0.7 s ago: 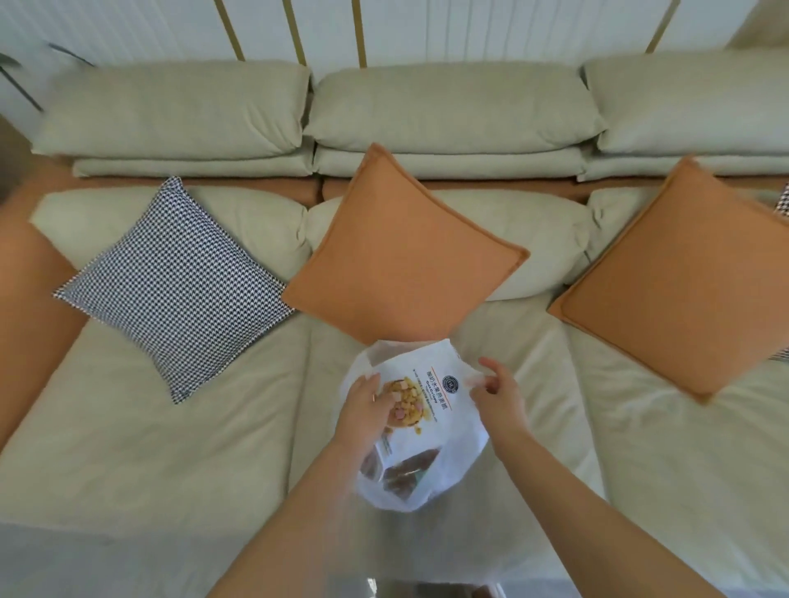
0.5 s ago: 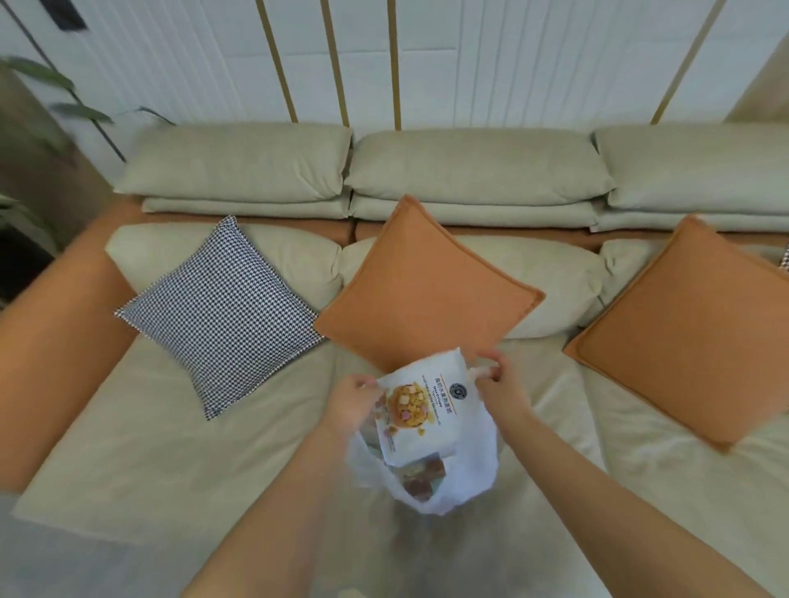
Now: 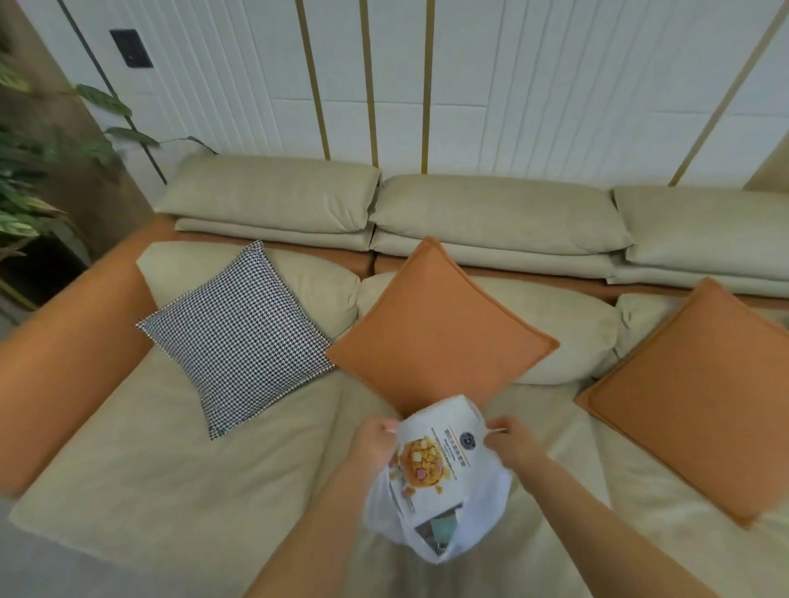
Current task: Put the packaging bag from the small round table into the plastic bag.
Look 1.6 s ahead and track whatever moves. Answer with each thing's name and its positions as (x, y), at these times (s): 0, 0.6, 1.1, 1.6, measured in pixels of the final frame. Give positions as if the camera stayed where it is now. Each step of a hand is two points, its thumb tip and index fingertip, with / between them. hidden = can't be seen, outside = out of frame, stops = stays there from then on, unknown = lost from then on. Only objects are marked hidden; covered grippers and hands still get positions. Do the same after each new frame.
white plastic bag: (446, 499) (450, 486) (458, 503) (461, 528)
white printed snack pouch: (432, 459) (439, 447) (453, 484) (466, 526)
left hand: (390, 442)/(406, 435) (389, 408)/(394, 402) (423, 448)/(407, 424) (417, 490)/(405, 450)
right hand: (490, 445)/(486, 431) (494, 401)/(494, 384) (496, 448)/(496, 424) (504, 464)/(502, 430)

